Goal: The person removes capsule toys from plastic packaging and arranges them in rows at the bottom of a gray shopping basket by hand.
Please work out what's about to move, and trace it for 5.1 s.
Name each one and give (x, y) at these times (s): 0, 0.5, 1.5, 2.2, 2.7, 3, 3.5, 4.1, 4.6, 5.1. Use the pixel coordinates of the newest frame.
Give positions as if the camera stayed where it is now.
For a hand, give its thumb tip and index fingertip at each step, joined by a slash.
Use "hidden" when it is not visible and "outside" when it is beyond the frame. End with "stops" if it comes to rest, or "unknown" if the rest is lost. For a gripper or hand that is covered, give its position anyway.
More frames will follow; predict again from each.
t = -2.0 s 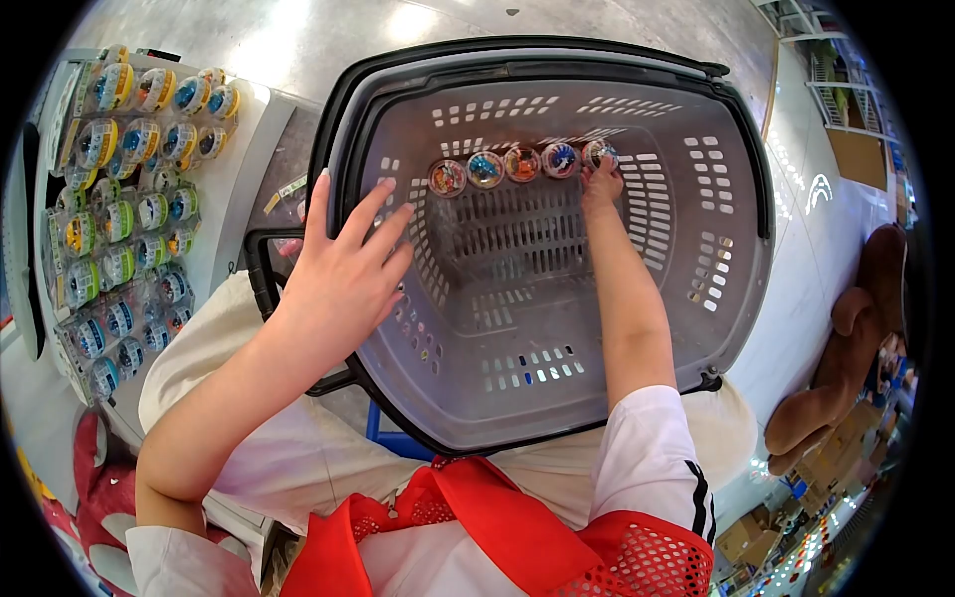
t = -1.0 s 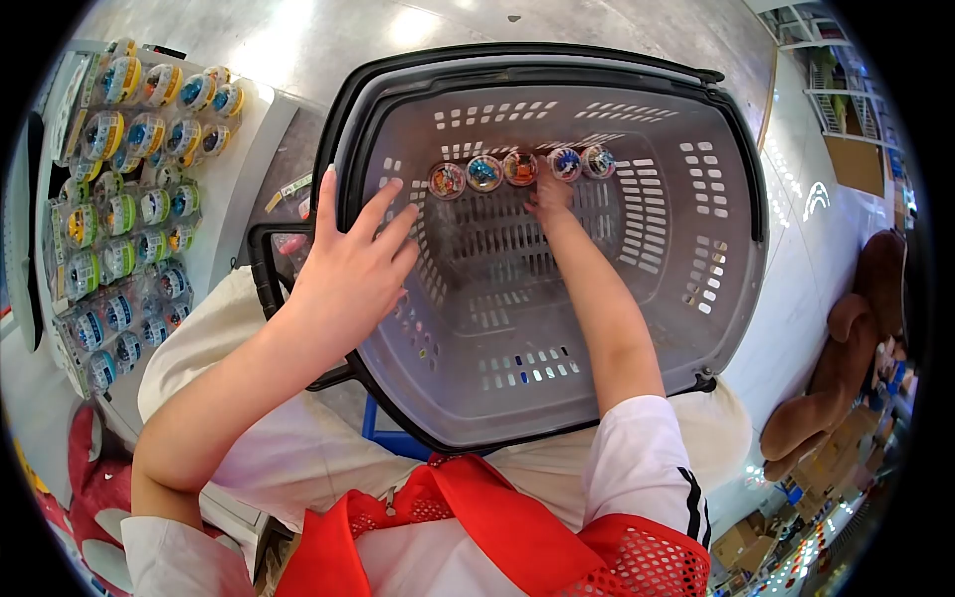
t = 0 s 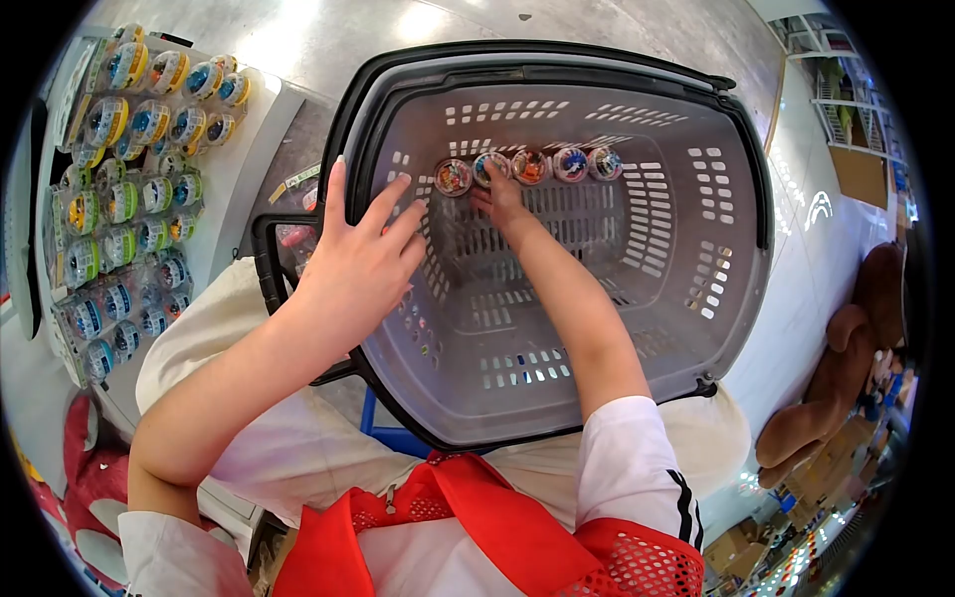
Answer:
gray shopping basket: (546, 251) (546, 251) (546, 251) (546, 251) (546, 251) (546, 251) (546, 251) (546, 251) (557, 226) (549, 151)
hexagonal plastic capsule package: (298, 215) (298, 215) (298, 215) (349, 270) (346, 274) (332, 281) (349, 271) (353, 272) (324, 324) (264, 369)
pink capsule with light blue toy: (491, 169) (494, 169) (574, 177) stops
left hand: (400, 282)/(412, 241) (401, 284)/(408, 242) (228, 164)/(215, 152) (311, 252)/(301, 250) (323, 233)/(310, 206) (298, 185)/(272, 181) (319, 172)/(289, 167) (327, 171)/(308, 166) (279, 221)/(253, 215) (270, 331)/(234, 319)
right hand: (485, 158)/(487, 170) (494, 160)/(491, 171) (428, 266)/(417, 321) (411, 486)/(403, 473) (445, 481)/(435, 467) (453, 471)/(441, 465) (453, 469)/(442, 463) (443, 477)/(446, 440) (457, 384)/(453, 349) (370, 256)/(416, 206)

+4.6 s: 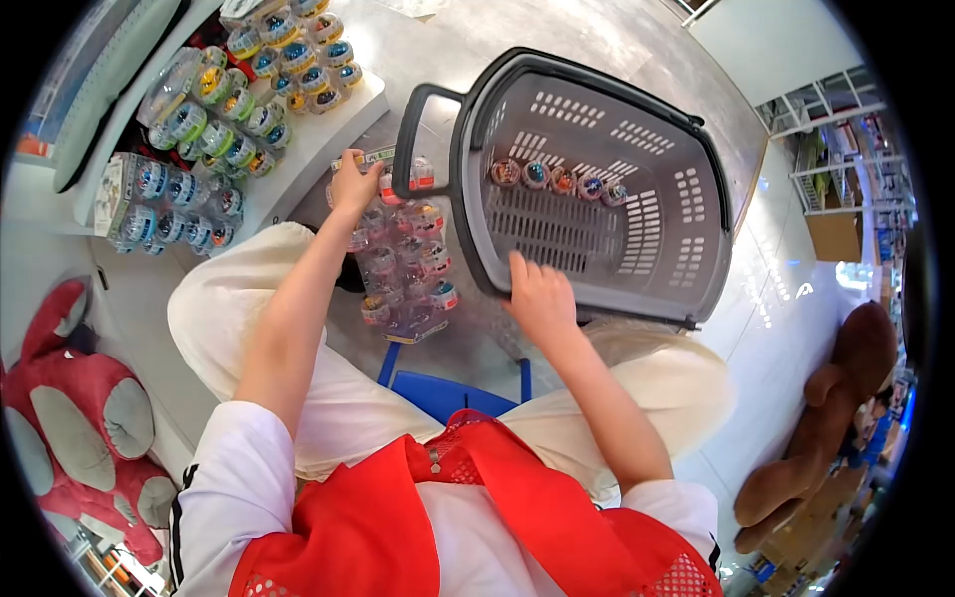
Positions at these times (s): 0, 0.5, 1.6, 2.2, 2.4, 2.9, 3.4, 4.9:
gray shopping basket: (588, 191) (586, 150) (611, 201) (607, 223) (603, 223) (591, 203) stops
hexagonal plastic capsule package: (400, 242) (375, 221) (373, 267) (387, 259) (387, 250) (407, 210) (405, 202) (396, 206)
pink capsule with multicolored toy: (504, 173) (504, 173) (504, 173) (504, 173) (504, 173) (547, 191) (561, 172) (587, 170)
left hand: (380, 163)/(357, 155) (365, 219)/(338, 199) (361, 298)/(317, 287) (348, 272)/(341, 265) (343, 255)/(338, 246) (360, 206)/(355, 185) (364, 211)/(389, 146) (350, 209)/(379, 150)
right hand: (505, 302)/(515, 256) (470, 179)/(505, 158) (487, 142)/(531, 142) (481, 169)/(517, 166) (476, 161)/(513, 162) (536, 196)/(557, 190) (544, 182)/(560, 168) (591, 175)/(600, 166)

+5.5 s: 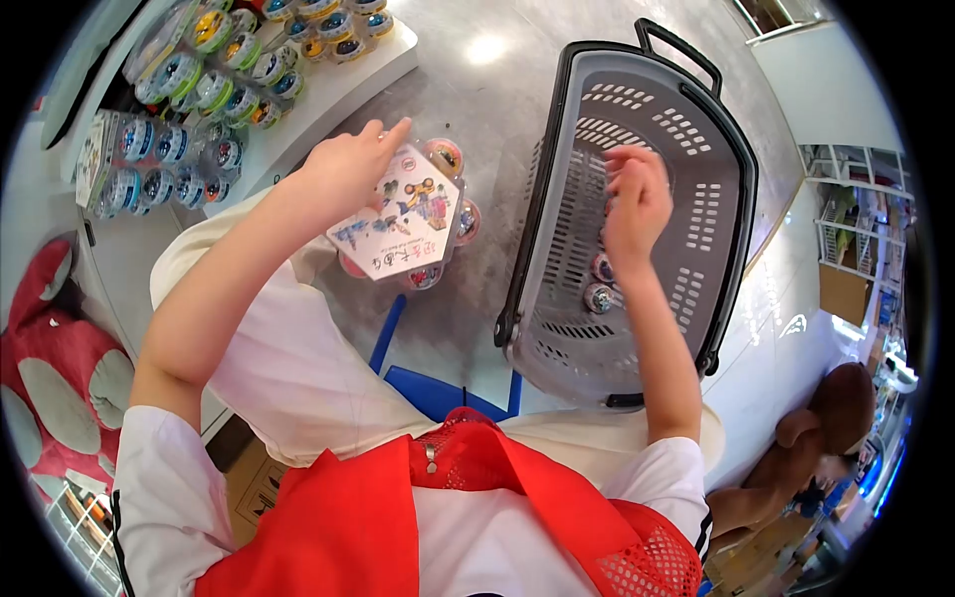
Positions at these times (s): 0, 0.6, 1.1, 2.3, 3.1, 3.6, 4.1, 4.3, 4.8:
hexagonal plastic capsule package: (403, 213) (404, 210) (393, 212) (367, 227) (423, 212) (428, 211) (392, 228) (380, 237) (357, 246)
pink capsule with silver toy: hidden hidden (453, 233) (490, 344) (568, 300) stops
pink capsule with yellow toy: hidden hidden hidden (446, 205) (446, 205) (446, 205) (446, 205) (435, 207) (411, 212)
left hand: (365, 206)/(400, 124) (364, 189)/(357, 186) (350, 157)/(340, 154) (358, 248)/(357, 147) (405, 271)/(447, 167) (399, 267)/(443, 156) (372, 294)/(406, 180) (365, 304)/(400, 192) (337, 315)/(361, 194)
right hand: (615, 165)/(609, 172) (477, 205)/(464, 211) (445, 221)/(463, 223) (554, 325)/(473, 284) (572, 316)/(565, 289) (570, 309)/(569, 292) (597, 189)/(585, 187) (434, 226)/(452, 200) (386, 218)/(402, 216)

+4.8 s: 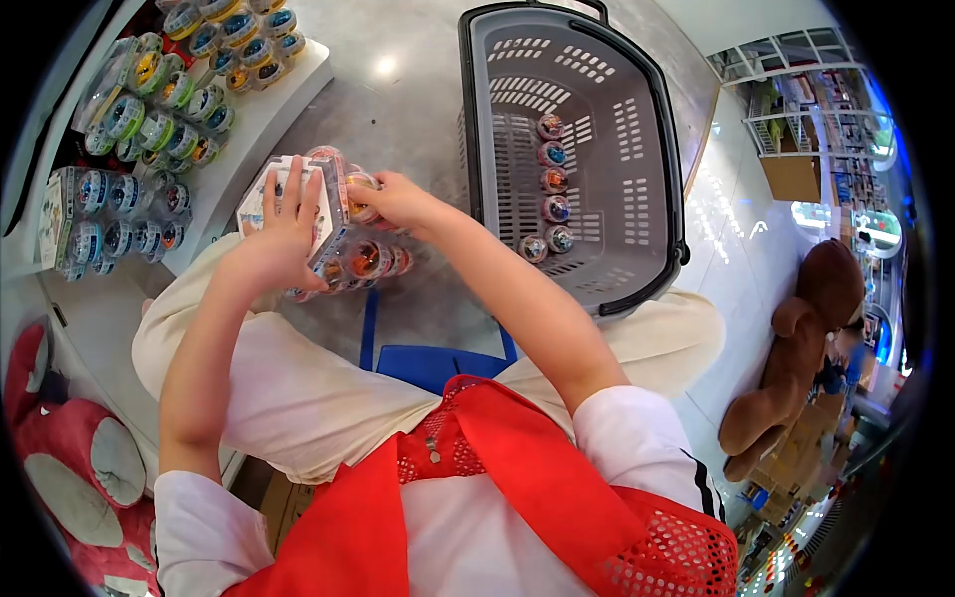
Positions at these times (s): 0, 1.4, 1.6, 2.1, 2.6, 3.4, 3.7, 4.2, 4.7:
hexagonal plastic capsule package: (319, 221) (359, 187) (361, 183) (363, 185) (336, 189) (349, 263) (358, 262) (350, 254) (368, 167)
pink capsule with yellow toy: (360, 196) (502, 254) (507, 254) stops
left hand: (315, 294)/(313, 173) (304, 232)/(318, 122) (305, 226)/(327, 120) (307, 231)/(330, 121) (305, 240)/(325, 136) (309, 250)/(284, 248) (320, 217)/(310, 226) (350, 188)/(349, 172) (372, 194)/(366, 130)
right hand: (340, 186)/(354, 191) (510, 266)/(502, 248) (515, 264)/(514, 254) (522, 263)/(518, 251) (522, 153)/(519, 145) (392, 190)/(399, 179) (409, 206)/(422, 199) (413, 234)/(421, 236) (405, 179)/(411, 193)

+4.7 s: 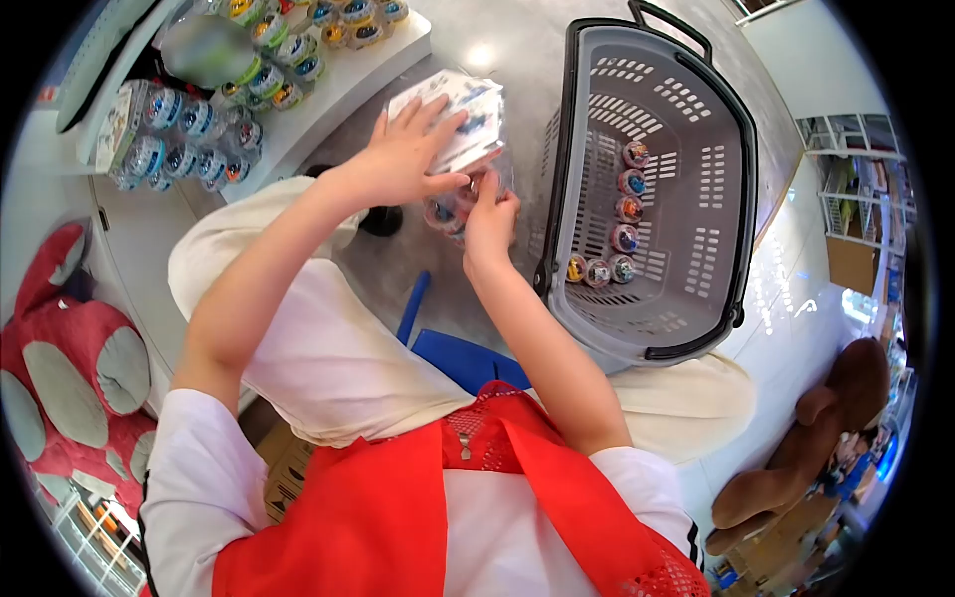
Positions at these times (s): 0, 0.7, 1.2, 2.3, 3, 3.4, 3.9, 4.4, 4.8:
hexagonal plastic capsule package: (455, 149) (441, 156) (452, 152) (491, 137) (475, 150) (451, 157) (452, 160) (469, 162) (479, 149)
pink capsule with orange toy: (480, 187) (448, 156) (435, 198) (547, 253) hidden hidden hidden (550, 254) (550, 254)
pink capsule with yellow-black toy: hidden hidden hidden (475, 200) (475, 200) (460, 210) (462, 220) (616, 347) (572, 211)
left hand: (454, 177)/(461, 112) (438, 119)/(444, 79) (430, 115)/(438, 81) (432, 149)/(472, 102) (453, 146)/(470, 106) (435, 165)/(445, 123) (434, 181)/(434, 135) (429, 166)/(437, 121) (434, 167)/(444, 121)
right hand: (489, 171)/(490, 186) (459, 136)/(482, 150) (446, 183)/(453, 168) (542, 259)/(535, 240) (623, 162)/(605, 157) (440, 215)/(456, 218) (456, 218)/(474, 217) (625, 390)/(576, 310) (563, 219)/(569, 202)

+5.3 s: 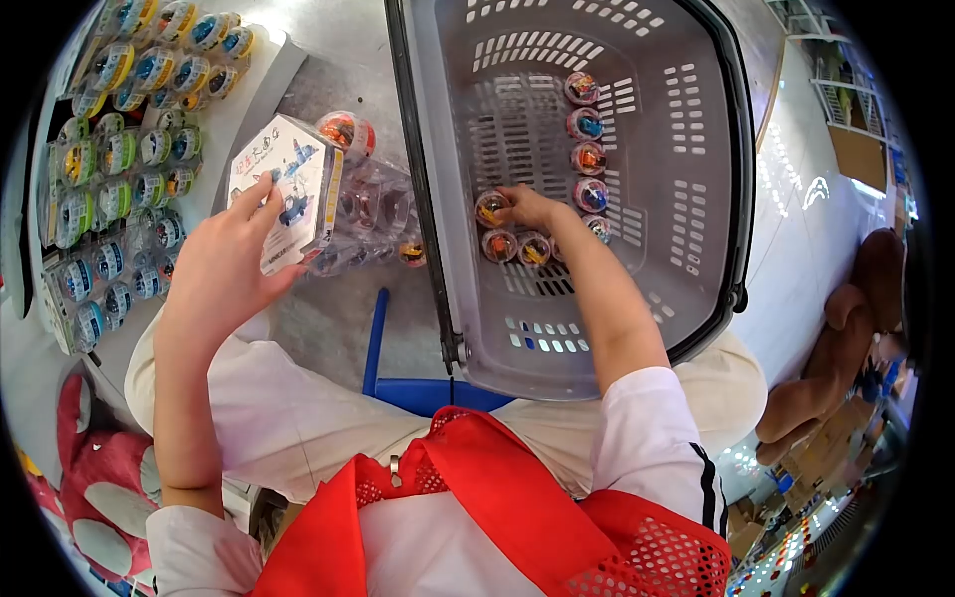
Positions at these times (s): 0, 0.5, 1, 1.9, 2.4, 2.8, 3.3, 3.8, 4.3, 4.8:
hexagonal plastic capsule package: (324, 197) (314, 223) (287, 256) (305, 249) (298, 239) (294, 224) (313, 248) (323, 260) (317, 265) (301, 293)
pink capsule with orange-green toy: (345, 137) (345, 137) (343, 193) (346, 289) (316, 287) (315, 343) (551, 121) (488, 173) (487, 171) hidden
left hand: (284, 269)/(275, 197) (279, 288)/(270, 230) (262, 309)/(246, 251) (235, 196)/(249, 205) (231, 169)/(240, 181) (220, 169)/(233, 185) (238, 179)/(241, 202) (263, 179)/(261, 208) (260, 184)/(257, 211) (241, 228)/(247, 244)
right hand: (493, 215)/(493, 197) (512, 152)/(526, 132) (271, 195)/(301, 133) (321, 281)/(370, 267) (298, 282)/(345, 262) (312, 342)/(318, 312) (536, 122)/(547, 117) (480, 170)/(494, 159) (485, 166)/(505, 158) (331, 274)/(329, 231)

